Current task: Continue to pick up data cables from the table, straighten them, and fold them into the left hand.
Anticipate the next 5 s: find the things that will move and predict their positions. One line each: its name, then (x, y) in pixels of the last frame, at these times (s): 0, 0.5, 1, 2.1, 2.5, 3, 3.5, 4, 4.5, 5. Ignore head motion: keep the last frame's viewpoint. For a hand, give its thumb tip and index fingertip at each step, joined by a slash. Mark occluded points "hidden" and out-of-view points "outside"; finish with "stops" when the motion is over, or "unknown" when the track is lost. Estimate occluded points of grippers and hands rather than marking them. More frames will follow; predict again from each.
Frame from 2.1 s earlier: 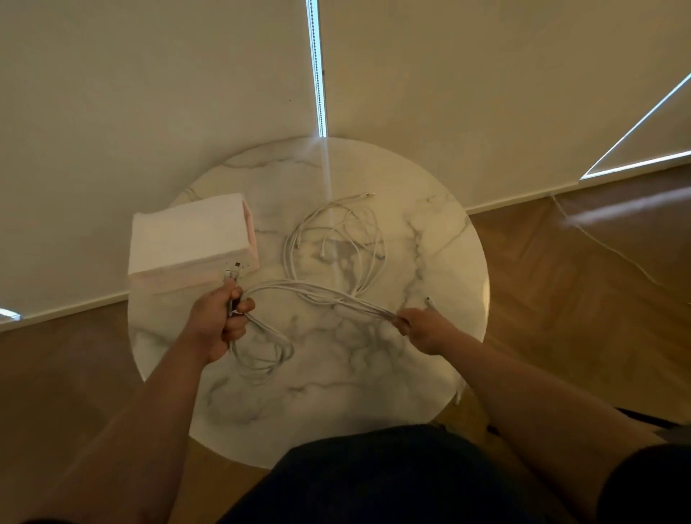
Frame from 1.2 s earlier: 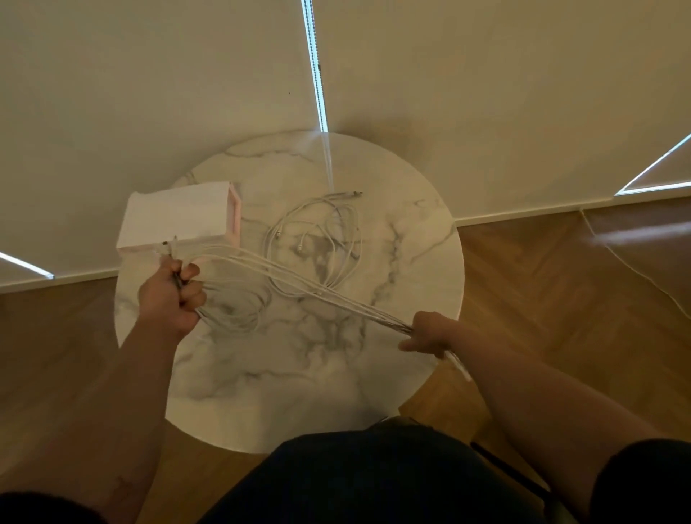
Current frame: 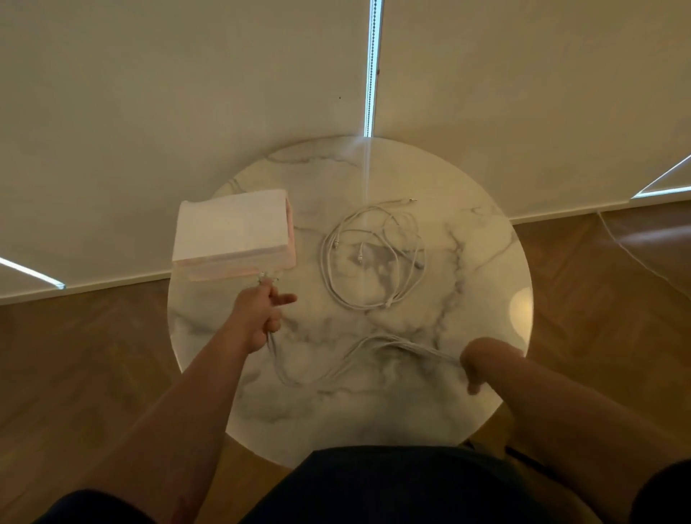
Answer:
bundle of white data cables: (362, 346) (339, 360) (329, 327) (380, 355) (380, 355) (382, 355) (381, 346) (383, 350) (381, 353) (385, 356)
white data cable: (376, 246) (376, 246) (376, 246) (363, 244) (359, 238) (362, 242) (368, 295) (386, 253) (388, 252) (392, 202)
left hand: (267, 280)/(271, 295) (237, 256)/(233, 263) (241, 258)/(247, 266) (271, 260)/(289, 268) (302, 248)/(318, 261) (311, 251)/(323, 259) (273, 249)/(285, 259) (258, 265)/(267, 272) (244, 275)/(253, 281) (270, 264)/(278, 273)
right hand: (471, 389)/(479, 363) (393, 357)/(388, 347) (321, 371)/(333, 329) (356, 233)/(358, 243) (335, 250)/(333, 251) (321, 261)/(332, 258) (369, 294)/(372, 299) (414, 242)/(412, 240) (422, 247)/(431, 244) (399, 185)/(406, 195)

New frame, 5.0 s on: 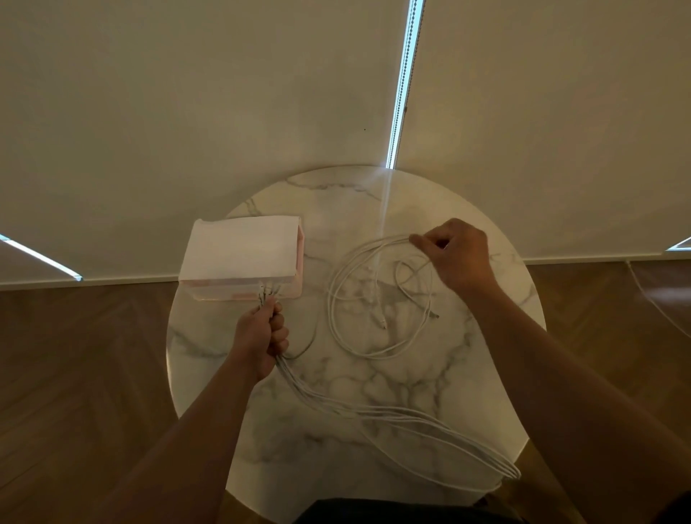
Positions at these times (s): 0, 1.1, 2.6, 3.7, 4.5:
bundle of white data cables: (378, 414) (302, 376) (347, 355) (349, 352) (369, 360)
white data cable: (405, 246) (421, 342) hidden hidden hidden
left hand: (271, 299)/(277, 310) (273, 282)/(279, 294) (290, 321)/(284, 339) (285, 312)/(280, 327) (281, 288)/(283, 306)
right hand: (412, 235)/(418, 246) (285, 394)/(305, 342) (402, 402)/(425, 419) (460, 447)/(484, 462) (452, 410)/(447, 395)

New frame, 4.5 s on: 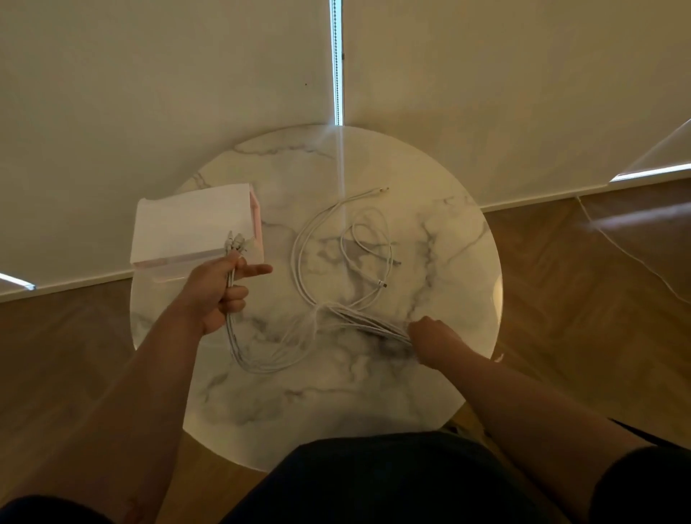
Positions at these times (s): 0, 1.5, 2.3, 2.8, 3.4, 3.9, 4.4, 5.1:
bundle of white data cables: (335, 311) (327, 346) (356, 342) (352, 338) (352, 340) (350, 337) (300, 308) (308, 339)
white data cable: (364, 248) (359, 249) (360, 206) (331, 254) (333, 255) (335, 279) (365, 263) (359, 264)
left hand: (236, 252)/(239, 268) (195, 280)/(204, 285) (251, 258)/(259, 262) (253, 241)/(265, 256) (270, 243)/(293, 252) (266, 239)/(279, 246) (225, 241)/(236, 246) (226, 258)/(231, 261)
right hand: (420, 346)/(415, 334) (362, 277)/(368, 282) (350, 151)/(346, 150) (294, 226)/(298, 230) (273, 226)/(275, 216) (302, 220)/(289, 211) (298, 321)/(327, 327) (306, 280)/(302, 294)

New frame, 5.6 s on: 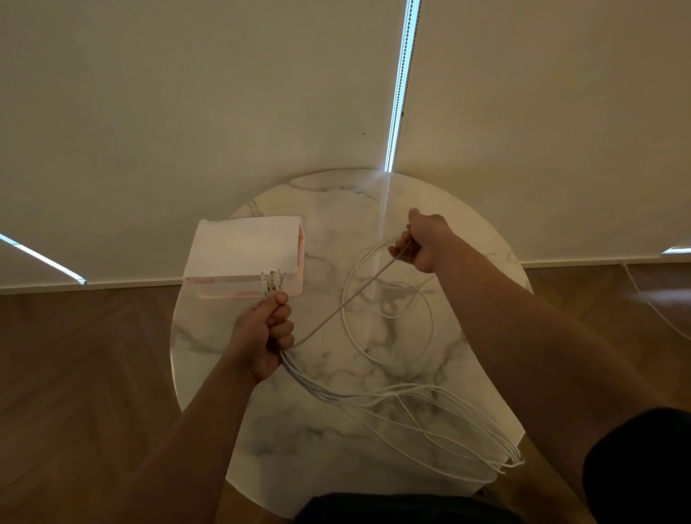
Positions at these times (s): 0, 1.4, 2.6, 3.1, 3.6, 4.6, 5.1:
bundle of white data cables: (378, 394) (380, 397) (379, 395) (368, 398) (329, 387) (346, 364) (341, 355)
white data cable: (389, 270) (432, 241) (425, 293) (438, 312) (436, 318) (391, 313) (417, 337)
white data cable: (367, 319) (446, 280) (453, 274) stops
left hand: (276, 295)/(283, 302) (280, 296)/(287, 303) (282, 296)/(289, 302) (282, 293)/(288, 300) (204, 292)/(208, 295) (339, 344)/(343, 363) (273, 322)/(278, 335)
right hand: (412, 213)/(405, 225) (451, 183)/(436, 198) (438, 313)/(430, 317) (351, 326)/(350, 307) (363, 412)/(391, 419) (352, 355)/(364, 369) (398, 413)/(414, 422)

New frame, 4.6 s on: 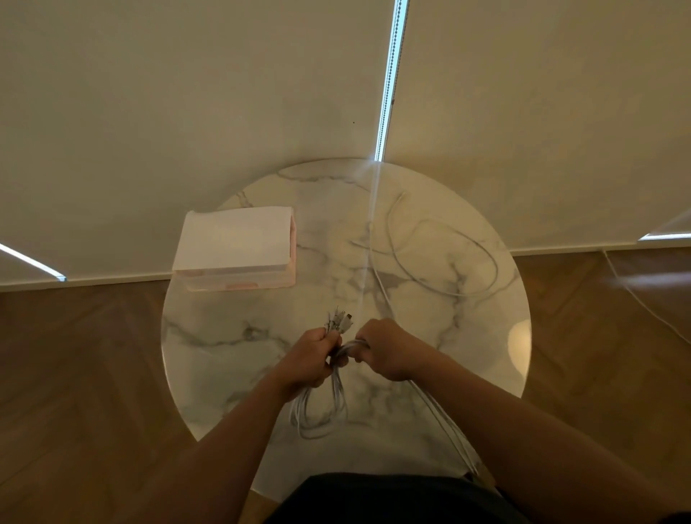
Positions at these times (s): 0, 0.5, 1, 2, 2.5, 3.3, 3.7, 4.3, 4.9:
bundle of white data cables: (343, 351) (337, 343) (310, 315) (338, 342) (349, 326) (353, 355) (312, 380) (331, 332) (346, 375)
white data cable: (387, 300) (412, 323) hidden hidden hidden hidden hidden hidden hidden
left hand: (336, 332)/(340, 351) (269, 312)/(274, 325) (205, 275)/(209, 289) (260, 310)/(260, 325) (279, 313)/(284, 321) (299, 317)/(303, 328) (301, 279)/(304, 286) (206, 262)/(200, 261) (235, 306)/(236, 309)
right hand: (349, 342)/(361, 356) (395, 398)/(411, 405) (376, 391)/(398, 404) (444, 437)/(434, 409) (428, 411)/(435, 379) (455, 399)/(449, 394) (343, 401)/(332, 317) (353, 358)/(375, 362) (412, 403)/(423, 384)

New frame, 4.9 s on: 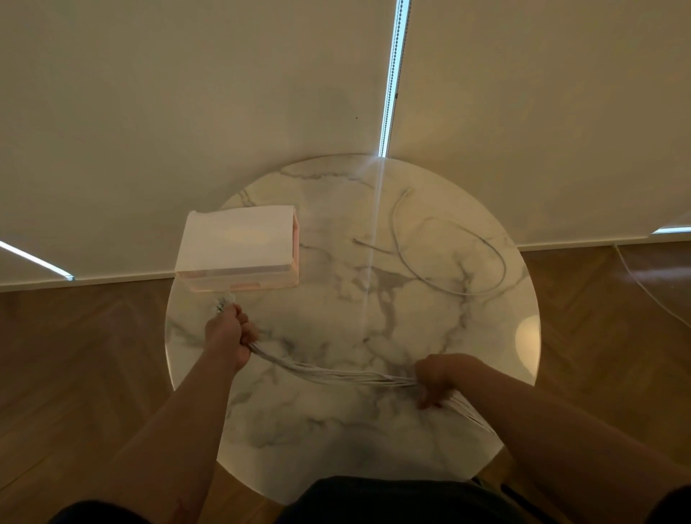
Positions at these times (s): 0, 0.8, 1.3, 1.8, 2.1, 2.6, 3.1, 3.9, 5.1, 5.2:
bundle of white data cables: (351, 377) (356, 375) (363, 380) (363, 372) (369, 379) (362, 385) (361, 391) (353, 379) (342, 366) (345, 370)
white data cable: (450, 260) (447, 259) (443, 266) (441, 269) (433, 276) (425, 296) (425, 302) (412, 331) (421, 342) (421, 343)
left hand: (237, 307)/(239, 311) (206, 290)/(225, 291) (233, 288)/(243, 292) (255, 277)/(269, 284) (280, 267)/(294, 277) (280, 267)/(307, 283) (293, 271)/(305, 289) (229, 280)/(230, 287) (194, 277)/(206, 288) (206, 278)/(220, 293)
right hand: (418, 405)/(429, 385) (415, 303)/(425, 286) (408, 262)/(400, 244) (389, 242)/(388, 242) (346, 258)/(348, 263) (321, 296)/(321, 304) (314, 302)/(320, 310) (386, 376)/(410, 383) (388, 400)/(407, 406) (396, 400)/(413, 406)

